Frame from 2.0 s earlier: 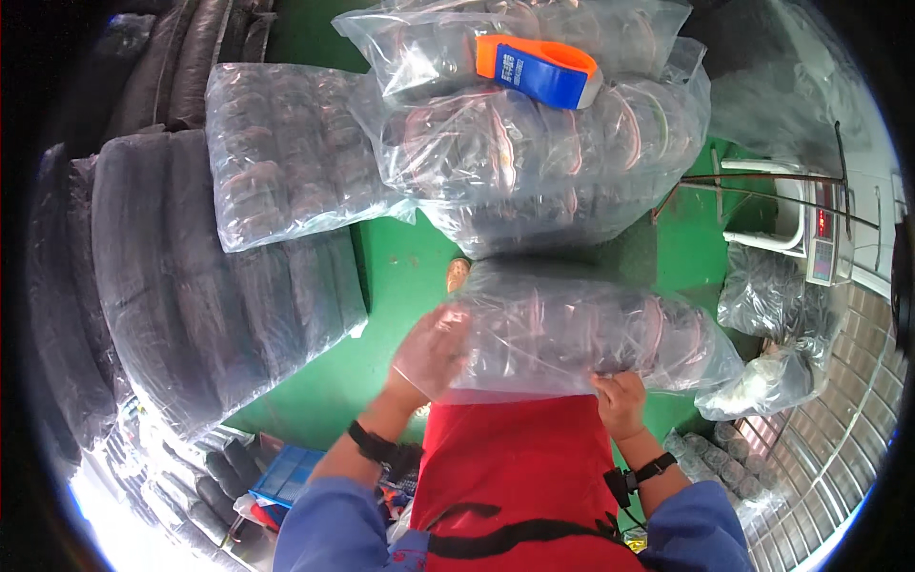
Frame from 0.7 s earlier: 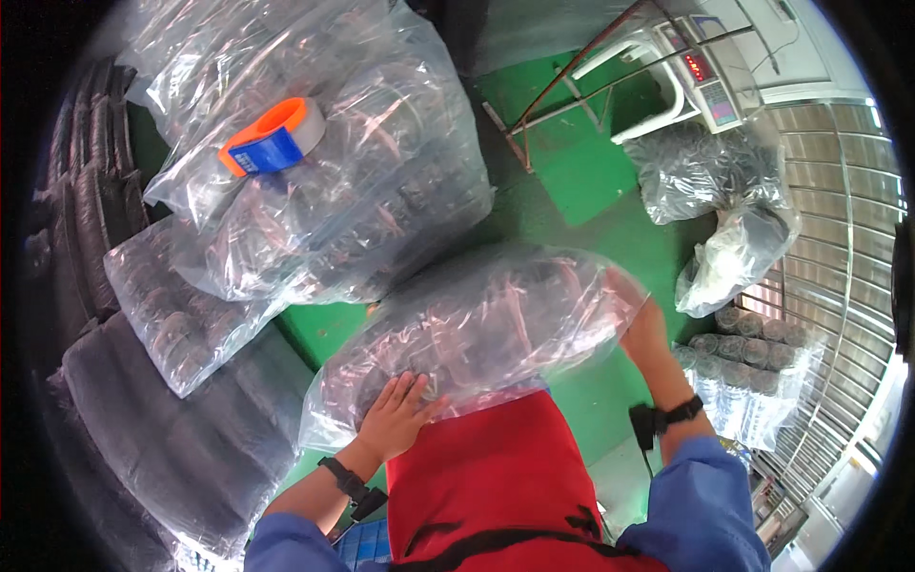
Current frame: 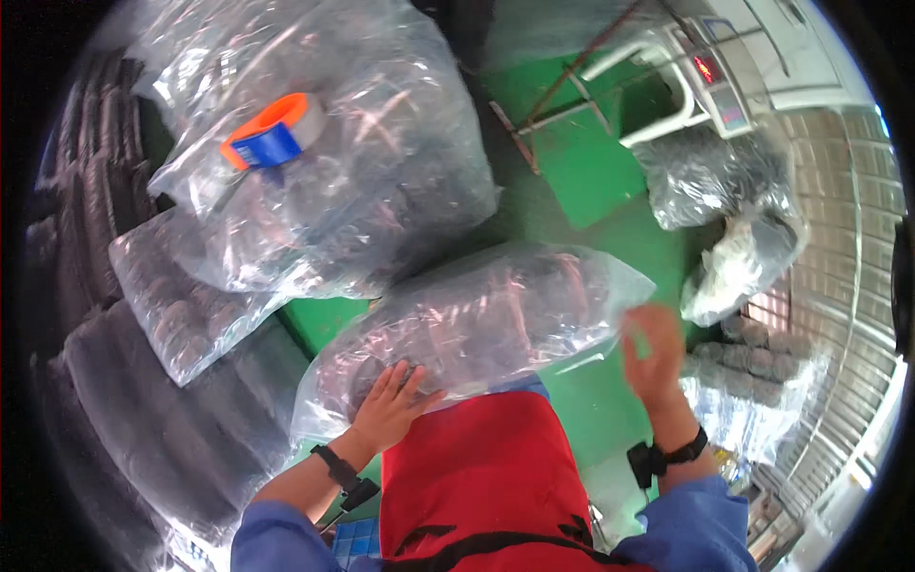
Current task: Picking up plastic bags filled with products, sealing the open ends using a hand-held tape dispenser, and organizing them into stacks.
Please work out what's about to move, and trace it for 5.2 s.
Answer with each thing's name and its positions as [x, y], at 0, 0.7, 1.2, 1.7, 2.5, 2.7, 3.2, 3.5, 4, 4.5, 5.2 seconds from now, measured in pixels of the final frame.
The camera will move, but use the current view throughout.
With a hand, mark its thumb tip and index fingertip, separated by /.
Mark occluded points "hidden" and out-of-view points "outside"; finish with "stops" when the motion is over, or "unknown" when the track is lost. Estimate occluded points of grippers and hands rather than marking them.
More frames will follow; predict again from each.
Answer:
orange and blue tape dispenser: [273, 132] [277, 135] [428, 315] [491, 397] [513, 401] [538, 431] [438, 498] [478, 496] [486, 434] [479, 424] [488, 360]
clear plastic bag of dark rolls: [469, 333] [455, 325] [464, 321] [467, 340] [463, 337] [462, 343] [489, 357] [489, 357] [492, 359] [484, 345] [471, 356]
left hand: [411, 407]/[442, 391] [431, 398]/[456, 371] [419, 390]/[447, 367] [412, 407]/[444, 390] [396, 434]/[414, 408] [391, 451]/[408, 424] [402, 464]/[410, 463] [355, 348]/[354, 352] [386, 359]/[368, 331] [365, 439]/[364, 448] [411, 464]/[398, 432]
right hand: [636, 322]/[635, 311] [319, 151]/[311, 122] [459, 312]/[458, 313] [489, 419]/[499, 404] [497, 413]/[518, 412] [510, 458]/[531, 455] [457, 547]/[475, 522] [474, 524]/[487, 517] [460, 446]/[469, 438] [494, 466]/[526, 434] [504, 391]/[527, 362]

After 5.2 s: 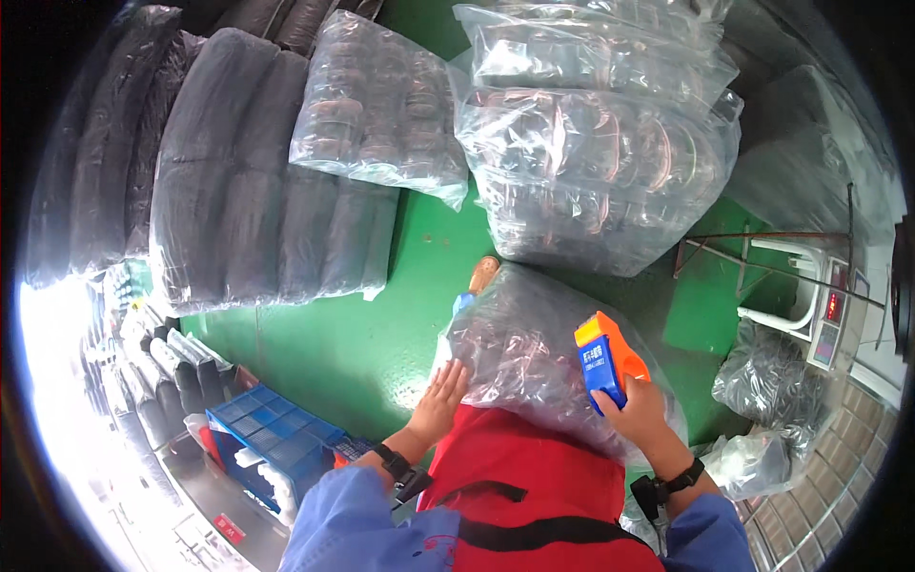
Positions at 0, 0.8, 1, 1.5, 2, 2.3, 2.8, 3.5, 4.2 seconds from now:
orange and blue tape dispenser: [610, 365] [434, 436] [457, 430] [568, 453] [683, 479] [722, 499] [716, 506] [718, 483] [693, 445]
clear plastic bag of dark rolls: [555, 357] [557, 365] [557, 365] [557, 365] [571, 369] [631, 399] [606, 389] [623, 387] [625, 309]
left hand: [446, 397]/[469, 364] [372, 393]/[400, 408] [348, 336]/[357, 342] [438, 346]/[426, 326] [459, 404]/[476, 378] [581, 362]/[598, 341] [648, 427]/[654, 419] [633, 420]/[655, 425] [665, 391]/[675, 356]
right hand: [594, 397]/[619, 390] [447, 489]/[479, 454] [451, 481]/[489, 454] [571, 498]/[588, 461] [679, 514]/[689, 497] [709, 531]/[721, 519] [700, 538]/[712, 535] [705, 513]/[716, 504] [679, 447]/[683, 455]

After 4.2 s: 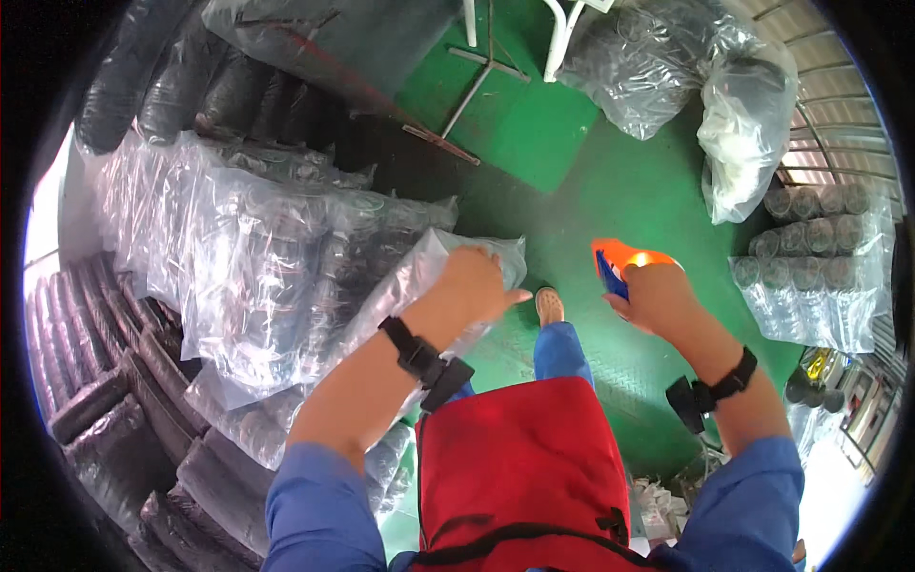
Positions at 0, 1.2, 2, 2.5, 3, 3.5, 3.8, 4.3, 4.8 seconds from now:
orange and blue tape dispenser: [629, 269] [429, 346] [536, 189] [538, 236] [495, 155] [464, 217] [428, 271] [300, 441] [306, 428]
clear plastic bag of dark rolls: [422, 307] [363, 358] [379, 319] [362, 325] [408, 319] [437, 361] [428, 411] [376, 499] [385, 468]
left hand: [521, 301]/[496, 260] [337, 429]/[335, 424] [362, 374]/[324, 359] [377, 341]/[338, 311] [317, 384]/[331, 375] [369, 437]/[393, 421] [378, 483]/[400, 464] [404, 559]/[409, 540] [417, 542]/[424, 540]
right hand: [614, 297]/[635, 289] [470, 374]/[473, 326] [555, 224]/[565, 191] [532, 255]/[553, 235] [494, 165]/[513, 164] [496, 216]/[490, 224] [457, 272]/[461, 279] [305, 451]/[321, 440] [320, 446]/[328, 429]

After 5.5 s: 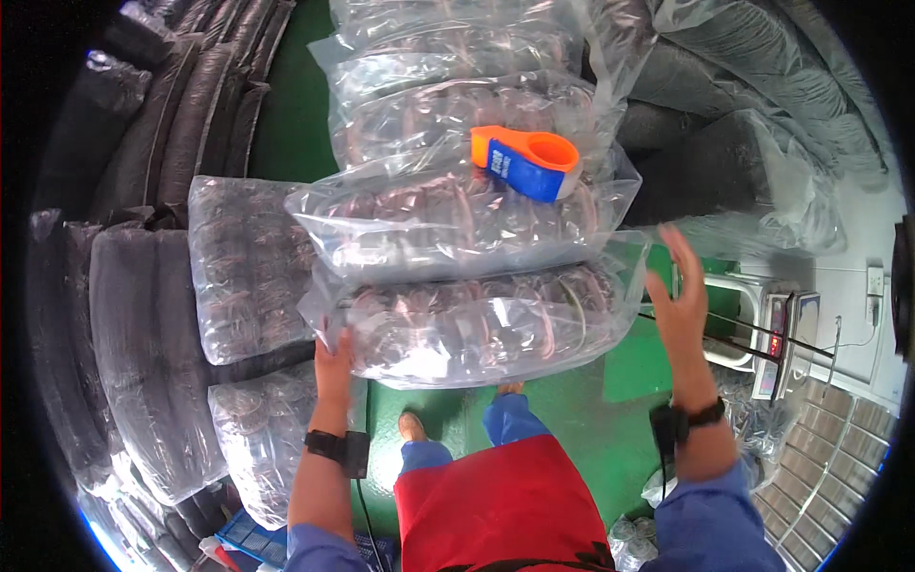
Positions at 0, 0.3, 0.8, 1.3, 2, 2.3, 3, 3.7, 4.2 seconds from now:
clear plastic bag of dark rolls: [479, 323] [473, 326] [479, 406] [488, 447] [490, 459] [491, 451] [494, 448] [496, 449] [502, 430]
left hand: [347, 329]/[328, 314] [330, 292]/[332, 289] [317, 402]/[323, 400] [357, 510]/[349, 478] [340, 484]/[340, 487] [352, 486]/[347, 479] [347, 489]/[355, 472] [337, 477]/[327, 477] [433, 549]/[443, 528]
right hand: [643, 282]/[669, 232] [592, 299]/[602, 267] [647, 415]/[638, 408] [622, 511]/[634, 506] [442, 555]/[416, 541] [455, 500]/[455, 467] [408, 486]/[388, 464] [500, 505]/[510, 498] [503, 447]/[513, 444]

